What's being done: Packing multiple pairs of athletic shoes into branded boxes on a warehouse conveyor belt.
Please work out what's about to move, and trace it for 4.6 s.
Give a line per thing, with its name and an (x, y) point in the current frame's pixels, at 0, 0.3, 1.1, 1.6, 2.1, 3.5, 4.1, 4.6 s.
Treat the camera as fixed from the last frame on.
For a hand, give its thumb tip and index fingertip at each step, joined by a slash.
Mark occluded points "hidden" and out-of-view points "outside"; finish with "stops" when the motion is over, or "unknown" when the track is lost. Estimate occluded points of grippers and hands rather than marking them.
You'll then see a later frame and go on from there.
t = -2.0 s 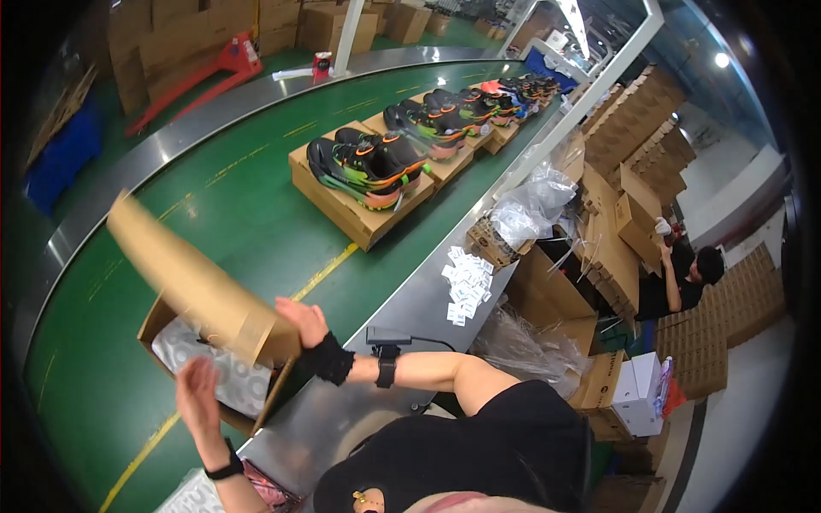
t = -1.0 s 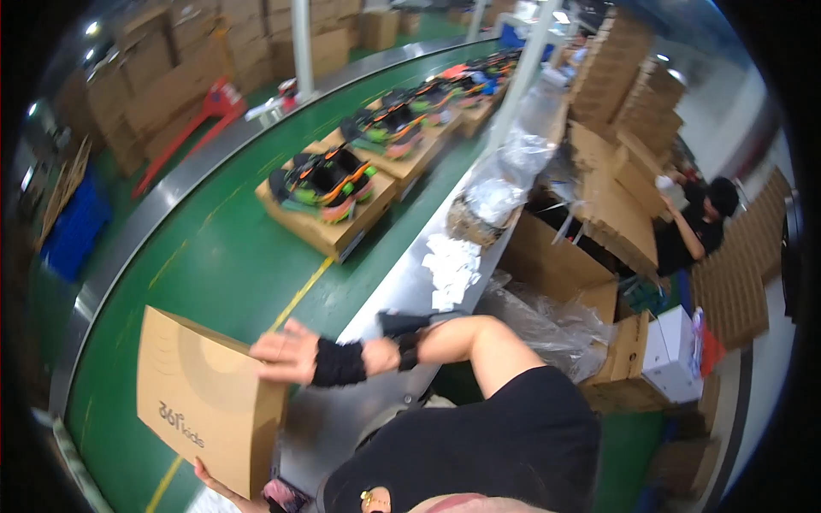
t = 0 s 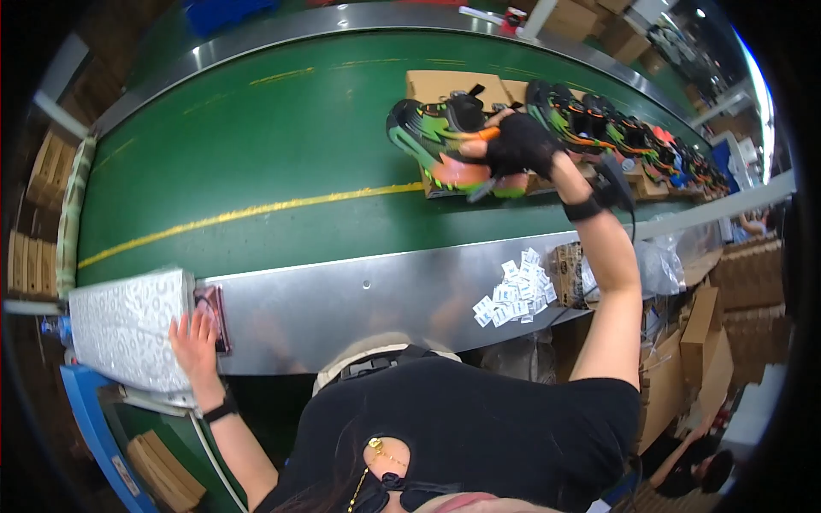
brown 361 kids shoebox: (452, 109) (452, 109) (418, 141) (399, 179) (366, 178) (292, 192) stops
black and green sneaker: (449, 156) (352, 282) (351, 333) stops
black and green sneaker: (455, 118) (362, 226) (359, 288) stops
white patterned tissue sheet: hidden hidden hidden hidden hidden (192, 259) (309, 155) (352, 170)
small white desiccant packet: hidden hidden hidden hidden (487, 304) (321, 203) hidden hidden
left hand: (171, 322)/(186, 312) (310, 231)/(300, 220) (397, 250)/(369, 212) (290, 227)/(290, 217) (265, 239)/(270, 235) (193, 245)/(188, 224) (291, 224)/(279, 205) (243, 208)/(252, 213)
right hand: (472, 152)/(492, 137) (419, 298)/(431, 269) (424, 184)/(411, 161) (531, 186)/(543, 165) (464, 300)/(469, 298) (249, 290)/(239, 242) (523, 139)/(539, 120) (530, 240)/(529, 237)

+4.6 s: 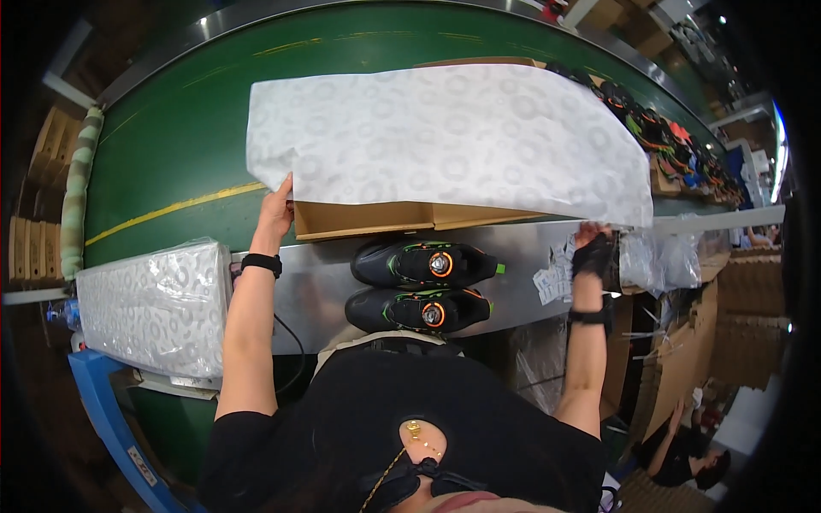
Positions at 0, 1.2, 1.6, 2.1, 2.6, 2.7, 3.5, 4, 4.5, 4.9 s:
brown 361 kids shoebox: (410, 215) (410, 215) (410, 215) (410, 215) (410, 215) (410, 215) (318, 153) (337, 147) (156, 255) (174, 424)
black and green sneaker: (418, 310) (335, 215) hidden hidden hidden hidden hidden hidden hidden hidden
black and green sneaker: (426, 263) (426, 263) (426, 263) (404, 255) (317, 162) (323, 156) hidden hidden hidden hidden
black and green sneaker: (597, 107) (597, 107) (597, 107) (597, 107) (597, 107) (597, 107) (597, 107) (597, 107) (597, 107) (556, 87)
white patterned tissue sheet: (449, 141) (394, 116) (404, 142) (392, 141) (392, 141) (392, 141) hidden hidden hidden hidden
left hand: (290, 172)/(296, 178) (347, 180)/(339, 178) (372, 204)/(366, 182) (390, 280)/(380, 228) (300, 167)/(307, 158) (307, 141)/(323, 143) (261, 182)/(276, 194) (270, 174)/(292, 176) (186, 319)/(164, 302) (168, 385)/(185, 367)
right hand: (589, 226)/(588, 223) (349, 175)/(351, 164) (523, 217)/(534, 204) (383, 263)/(379, 225) (419, 261)/(423, 244) (417, 259)/(421, 244) (379, 211)/(355, 190) (390, 206)/(371, 184) (524, 141)/(540, 120) (552, 121)/(561, 112)

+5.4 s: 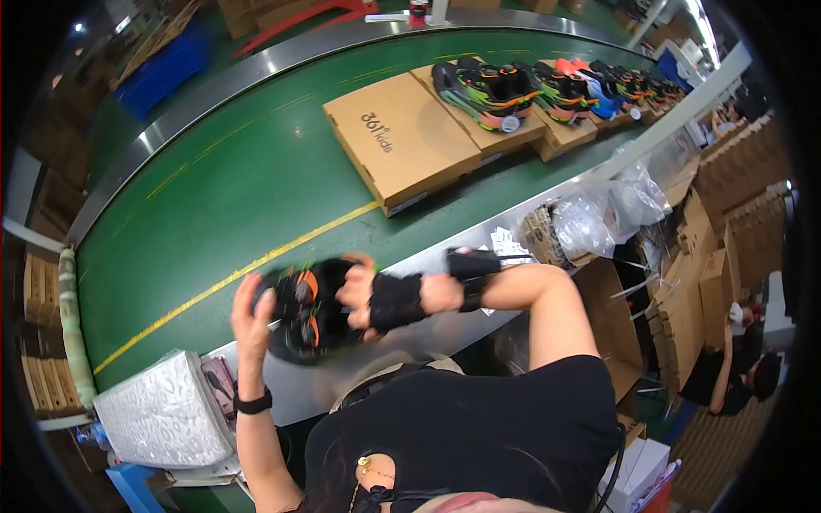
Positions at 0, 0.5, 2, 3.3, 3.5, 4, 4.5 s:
brown 361 kids shoebox: (400, 139) (401, 136) (302, 232) stops
black and green sneaker: (314, 333) (341, 366) (341, 366) (341, 366) (341, 366) (341, 366) (336, 372)
black and green sneaker: (314, 285) (333, 318) (311, 331) stops
white patterned tissue sheet: hidden hidden (150, 419) (181, 362) (195, 310) (297, 222) (327, 211)
left hand: (269, 295)/(258, 278) (334, 296)/(319, 280) (183, 371)/(187, 365) (190, 299)/(188, 290) (270, 237)/(254, 220) (228, 291)/(206, 286) (233, 290)/(235, 286)
right hand: (376, 332)/(369, 314) (362, 195)/(363, 185) (323, 233)/(331, 204) (318, 295)/(306, 267) (312, 245)/(306, 217) (490, 132)/(496, 118) (393, 361)/(394, 348)

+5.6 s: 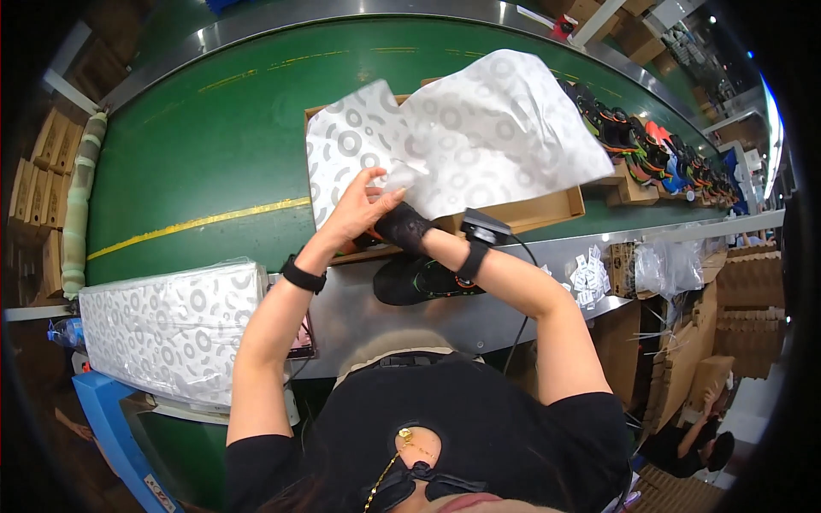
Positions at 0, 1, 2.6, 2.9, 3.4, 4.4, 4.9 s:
brown 361 kids shoebox: (410, 180) (410, 180) (384, 178) (380, 170) (211, 242) hidden hidden
black and green sneaker: (582, 127) (582, 127) (582, 127) (582, 127) (582, 127) (443, 326) (447, 325)
black and green sneaker: (601, 122) (601, 122) (601, 122) (601, 122) (601, 122) (430, 273) (434, 278)
white patterned tissue sheet: (443, 141) (411, 172) hidden hidden hidden hidden hidden
left hand: (395, 188)/(384, 171) (432, 310)/(426, 259) (327, 205)/(329, 215) (323, 192)/(332, 193) (208, 343)/(188, 324) (454, 232)/(430, 206) (473, 235)/(451, 203)
right hand: (372, 206)/(370, 201) (430, 288)/(428, 248) (442, 236)/(422, 217) (436, 225)/(421, 205) (549, 177)/(562, 159) (484, 318)/(482, 302) (497, 171)/(498, 160)

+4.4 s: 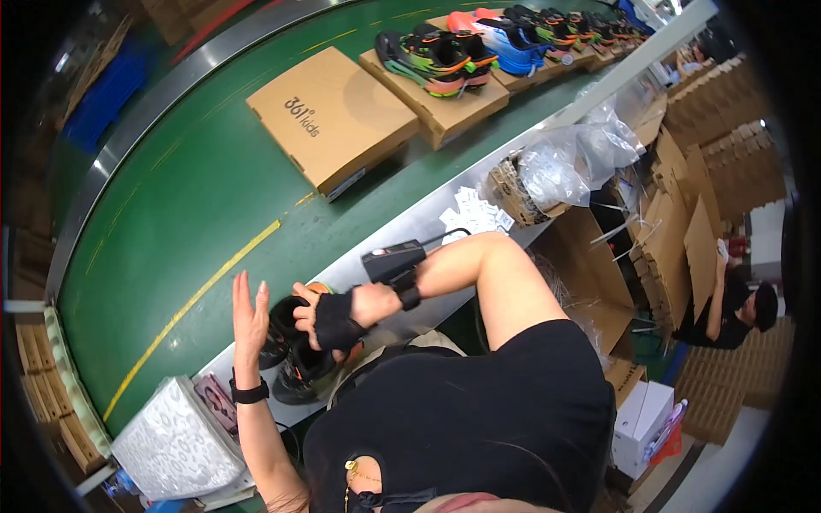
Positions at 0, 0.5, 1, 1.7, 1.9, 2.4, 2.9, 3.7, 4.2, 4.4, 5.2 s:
brown 361 kids shoebox: (333, 121) (328, 126) (280, 207) (296, 190) stops
black and green sneaker: (312, 369) (322, 364) (322, 364) (322, 364) (322, 364) (322, 364) (322, 364) (317, 371) (234, 279) (279, 210) (236, 304)
white patterned tissue sheet: hidden hidden (173, 450) (173, 450) (172, 450) (150, 471) (190, 314) (260, 213) (237, 233) (211, 250) (174, 262)
small white desiccant packet: hidden hidden hidden (276, 259) (214, 303) (214, 303) hidden hidden hidden hidden hidden
left hand: (265, 289)/(244, 274) (285, 281)/(260, 261) (263, 294)/(255, 300) (197, 434)/(188, 436) (203, 432)/(190, 434) (129, 450)/(134, 444) (210, 249)/(186, 234) (190, 295)/(208, 299) (185, 305)/(223, 313) (188, 293)/(221, 307) (193, 306)/(185, 299)
right hand: (336, 351)/(328, 336) (299, 195)/(298, 182) (442, 129)/(426, 127) (305, 250)/(297, 228) (272, 298)/(251, 280) (268, 326)/(248, 303) (279, 189)/(267, 170) (369, 344)/(367, 333) (271, 289)/(275, 283) (310, 195)/(322, 208) (211, 300)/(213, 282)

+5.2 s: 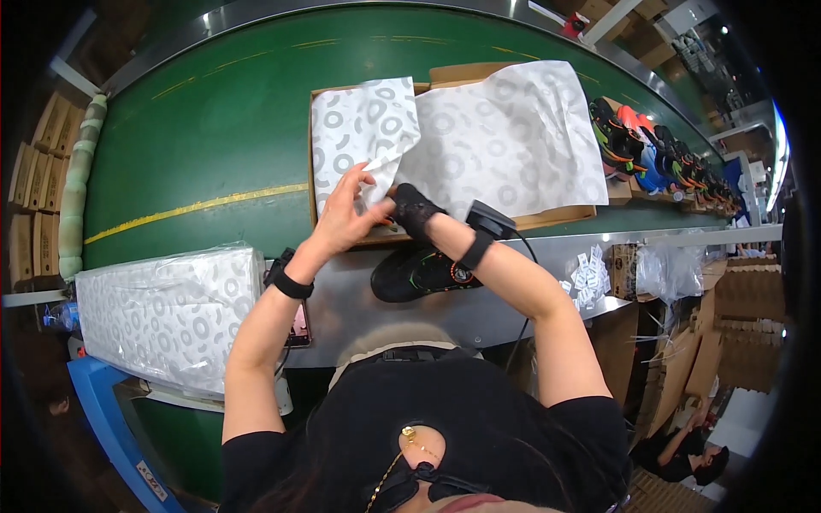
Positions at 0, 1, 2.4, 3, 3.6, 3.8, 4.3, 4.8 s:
brown 361 kids shoebox: (423, 160) (423, 160) (378, 156) (413, 154) (141, 365) (209, 448) outside outside
pair of black and green sneakers: (616, 139) (616, 139) (616, 139) (616, 139) (580, 128) (574, 125) (483, 250) (465, 294)
white patterned tissue sheet: (455, 141) (437, 164) hidden hidden hidden hidden hidden hidden
left hand: (374, 191)/(362, 177) (421, 294)/(414, 237) (326, 176)/(331, 195) (328, 175)/(346, 176) (165, 435)/(169, 401) (192, 448)/(203, 417) (436, 241)/(408, 220) (496, 256)/(478, 253)
right hand: (376, 196)/(377, 180) (429, 269)/(427, 226) (462, 223)/(440, 195) (478, 214)/(461, 190) (579, 152)/(592, 137) (575, 151)/(583, 138) (531, 285)/(537, 264) (528, 189)/(525, 173)

